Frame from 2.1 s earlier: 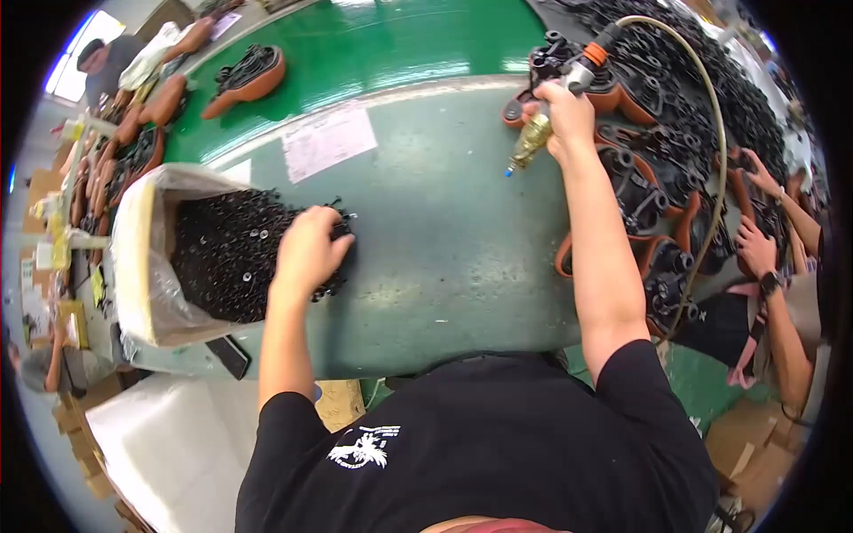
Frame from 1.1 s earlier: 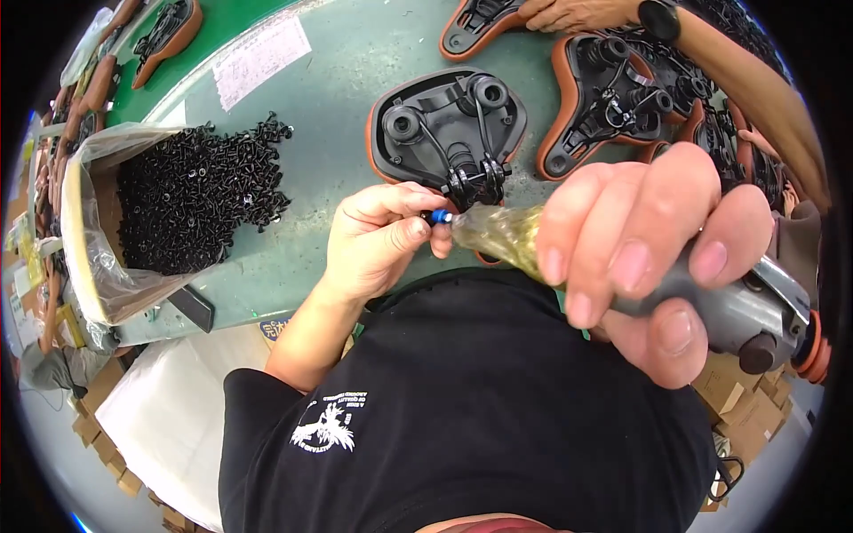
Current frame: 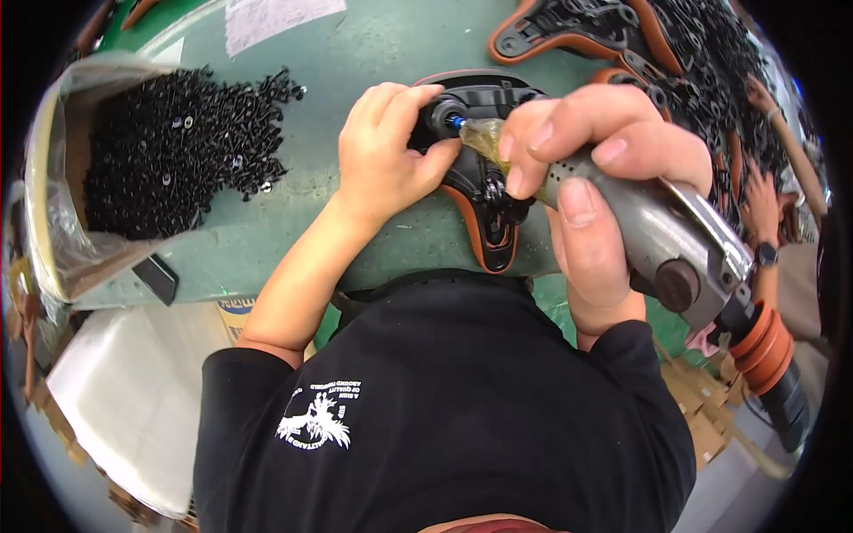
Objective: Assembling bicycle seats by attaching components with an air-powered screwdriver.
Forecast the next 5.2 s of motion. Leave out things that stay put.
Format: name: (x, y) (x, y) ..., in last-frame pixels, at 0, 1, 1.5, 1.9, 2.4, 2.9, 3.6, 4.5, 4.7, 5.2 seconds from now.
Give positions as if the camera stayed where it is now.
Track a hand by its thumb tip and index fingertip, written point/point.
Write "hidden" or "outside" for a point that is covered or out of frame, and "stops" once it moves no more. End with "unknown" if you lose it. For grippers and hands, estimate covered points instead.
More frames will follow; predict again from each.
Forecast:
air-powered screwdriver: (626, 224) (548, 206) (682, 288) (708, 327) (728, 340) (727, 294) (655, 225) (634, 83) (584, 48) (566, 219)
brown and black bicycle seat: (480, 153) (479, 163) (483, 178) (483, 178) (483, 178) (492, 187) (482, 199) outside hidden hidden
brown and black bicycle seat: (566, 27) (566, 27) (566, 27) (566, 27) (566, 27) (566, 27) (566, 27) (566, 27) (564, 11) (484, 153)
left hand: (443, 135)/(436, 95) (454, 164)/(430, 132) (297, 94)/(294, 90) (509, 240)/(526, 220) (518, 195)/(535, 210) (475, 155)/(513, 93) (499, 168)/(501, 136) (176, 2)/(152, 8) (271, 49)/(260, 35) (303, 59)/(297, 57)
right hand: (567, 195)/(614, 150) (457, 194)/(469, 137) (673, 302)/(722, 269) (702, 380)/(752, 358) (710, 344)/(760, 322) (691, 286)/(749, 266) (602, 209)/(641, 172) (599, 61)/(605, 55) (554, 29)/(559, 27) (539, 251)/(537, 227)

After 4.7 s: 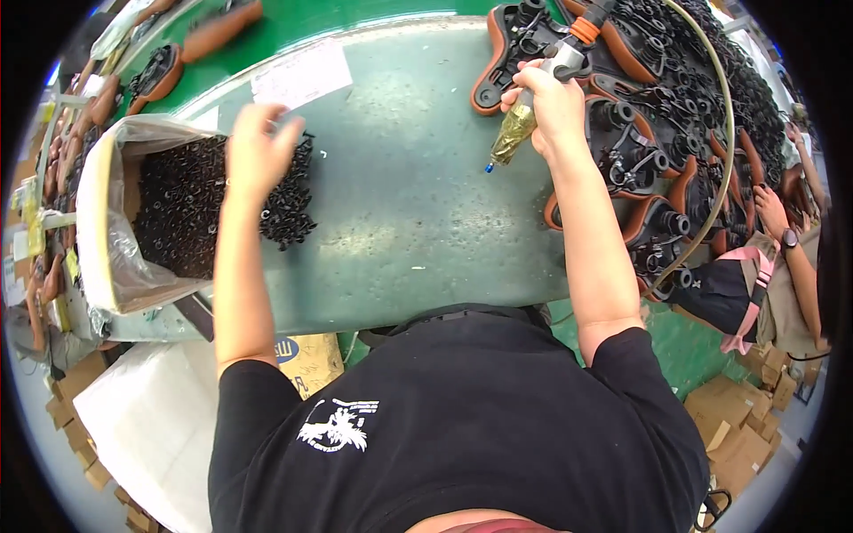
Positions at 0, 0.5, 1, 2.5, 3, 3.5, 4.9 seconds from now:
air-powered screwdriver: (546, 83) (554, 241) (634, 299) (688, 292) (645, 294) (534, 196) (590, 243)
brown and black bicycle seat: (520, 53) (469, 194) (469, 194) (486, 198) (476, 200) (474, 205) (475, 217)
small black screw: hidden hidden (454, 266) (602, 216) (525, 218) hidden hidden
left hand: (292, 123)/(281, 110) (319, 130)/(314, 129) (450, 278)/(463, 253) (448, 192)/(441, 139) (449, 200)/(430, 148) (451, 186)/(431, 141) (309, 187)/(294, 185)
right hand: (517, 73)/(522, 69) (534, 274)/(529, 253) (660, 333)/(696, 279) (705, 327)/(737, 295) (662, 310)/(712, 258) (532, 179)/(517, 115) (617, 263)/(625, 207)

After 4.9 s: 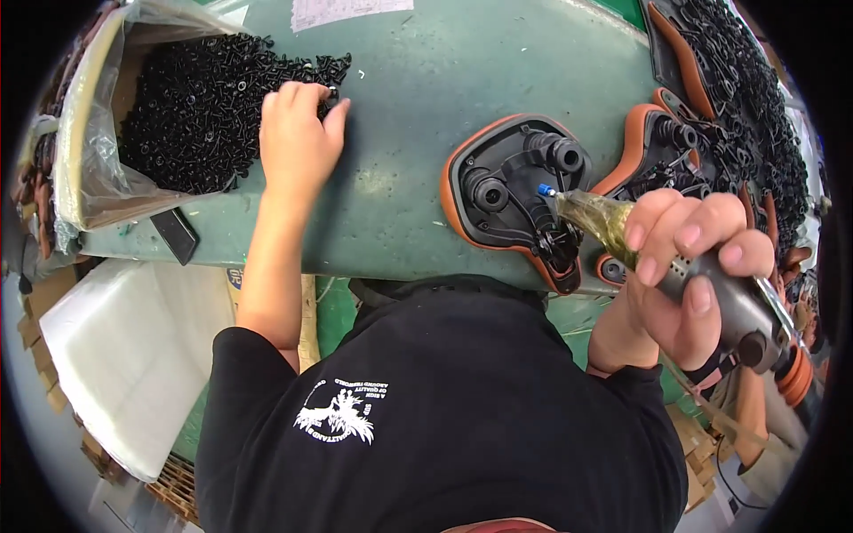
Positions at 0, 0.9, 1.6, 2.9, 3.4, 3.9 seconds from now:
air-powered screwdriver: (686, 273) (716, 355) (746, 306) (710, 153) (617, 114) (682, 281)
brown and black bicycle seat: (517, 193) (517, 193) (532, 198) outside outside outside
brown and black bicycle seat: hidden hidden hidden (641, 51) (588, 63) (552, 175)
left hand: (340, 105)/(324, 99) (551, 263)/(574, 247) (520, 162)/(553, 118) outside (337, 120)/(332, 118) (341, 102)/(339, 100)
right hand: (697, 301)/(738, 258) (712, 402)/(758, 367) (715, 284)/(758, 256) (682, 123)/(691, 113) (580, 109)/(585, 104) (639, 285)/(650, 260)

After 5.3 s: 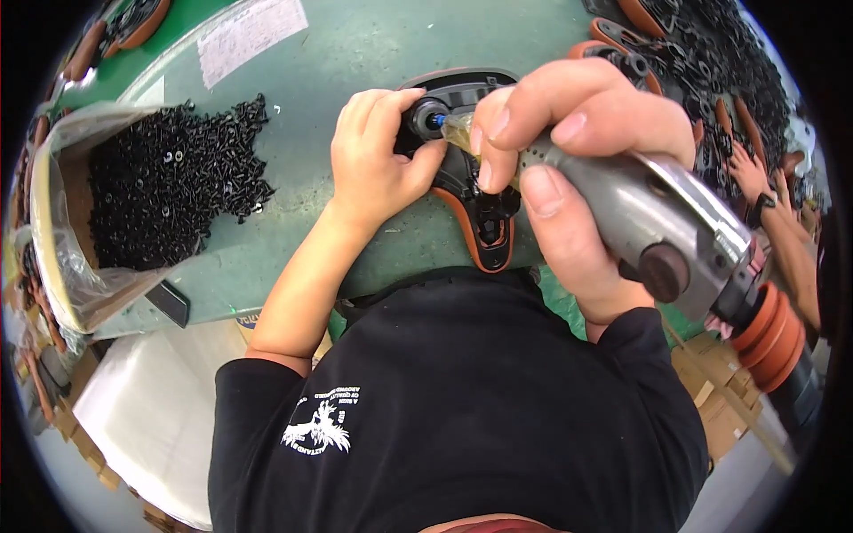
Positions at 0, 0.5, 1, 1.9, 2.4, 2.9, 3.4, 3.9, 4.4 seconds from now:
air-powered screwdriver: (626, 216) (539, 189) (583, 289) (721, 322) (727, 312) (672, 238) (645, 204) (696, 217) (548, 13)
brown and black bicycle seat: (467, 153) (470, 153) (481, 169) (481, 169) (481, 169) (479, 186) (477, 193) (468, 186) outside
left hand: (428, 139)/(419, 96) (441, 141)/(422, 102) (409, 179)/(389, 155) (514, 246)/(534, 218) (486, 167)/(520, 96) (493, 153)/(508, 120) (496, 163)/(499, 129) (468, 153)/(474, 116) (218, 93)/(208, 87)
right hand: (525, 194)/(574, 137) (446, 164)/(468, 132) (531, 292)/(546, 253) (709, 367)/(764, 337) (684, 325)/(748, 314) (585, 188)/(627, 162) (571, 180)/(604, 155) (630, 186)/(660, 138) outside

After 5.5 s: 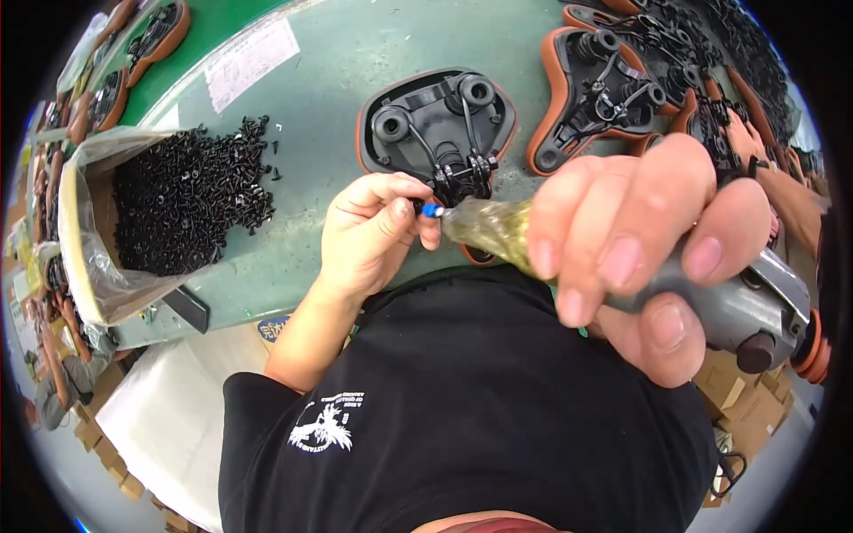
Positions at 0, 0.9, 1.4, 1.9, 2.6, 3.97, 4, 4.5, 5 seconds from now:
air-powered screwdriver: (646, 273) (659, 259) (637, 212) (546, 154) (425, 117) (721, 249) (729, 247) (633, 150) (566, 158)
brown and black bicycle seat: (437, 140) (437, 140) (444, 150) (440, 152) (441, 153) (494, 133) (494, 133) (456, 162) (448, 180)
left hand: (400, 210)/(417, 188) (393, 153)/(362, 87) (405, 134)/(382, 100) (413, 129)/(399, 108) (422, 128)/(397, 103) (495, 201)/(502, 171) (497, 205)/(502, 162) (457, 142)/(474, 106) (470, 155)/(487, 124)
right hand: (672, 332)/(752, 261) (614, 285)/(701, 237) (600, 229)/(649, 176) (481, 164)/(501, 91) (356, 133)/(348, 114) (698, 318)/(780, 276) (699, 312)/(784, 270) (539, 124)/(558, 70) (493, 157)/(507, 120)

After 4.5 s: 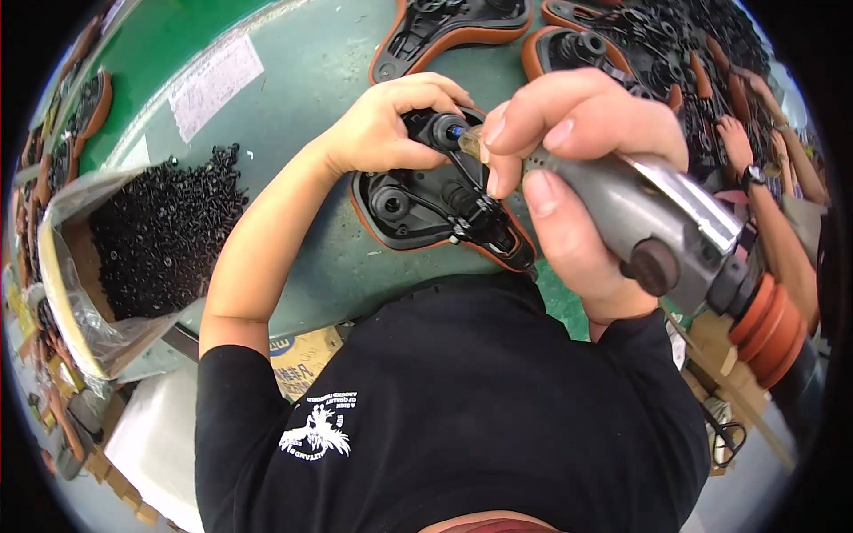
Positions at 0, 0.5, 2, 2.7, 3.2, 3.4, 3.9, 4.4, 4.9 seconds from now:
air-powered screwdriver: (633, 220) (562, 229) (472, 98) (619, 363) (627, 368) (642, 365) (580, 289) (435, 293) (419, 237)
brown and black bicycle seat: (437, 187) (429, 207) (85, 71) hidden hidden hidden hidden hidden hidden
brown and black bicycle seat: (446, 27) (446, 27) (411, 57) (431, 164) (431, 164) (431, 164) (429, 173) (435, 177) (440, 175)
small black screw: hidden hidden hidden (352, 211) (407, 246) (481, 289) hidden hidden hidden
left hand: (435, 160)/(451, 122) (450, 173)/(466, 139) (240, 202)/(235, 199) (326, 209)/(352, 183) (393, 243)/(421, 228) (408, 222)/(388, 168) (400, 160)/(378, 137) (412, 158)/(381, 134) (422, 157)/(386, 131)
right hand: (532, 179)/(560, 133) (482, 212)/(499, 182) (438, 126)/(439, 109) (614, 396)/(670, 358) (577, 405)/(639, 393) (614, 422)/(695, 404) (543, 282)/(567, 288) (375, 249)/(348, 244) (353, 224)/(338, 189)

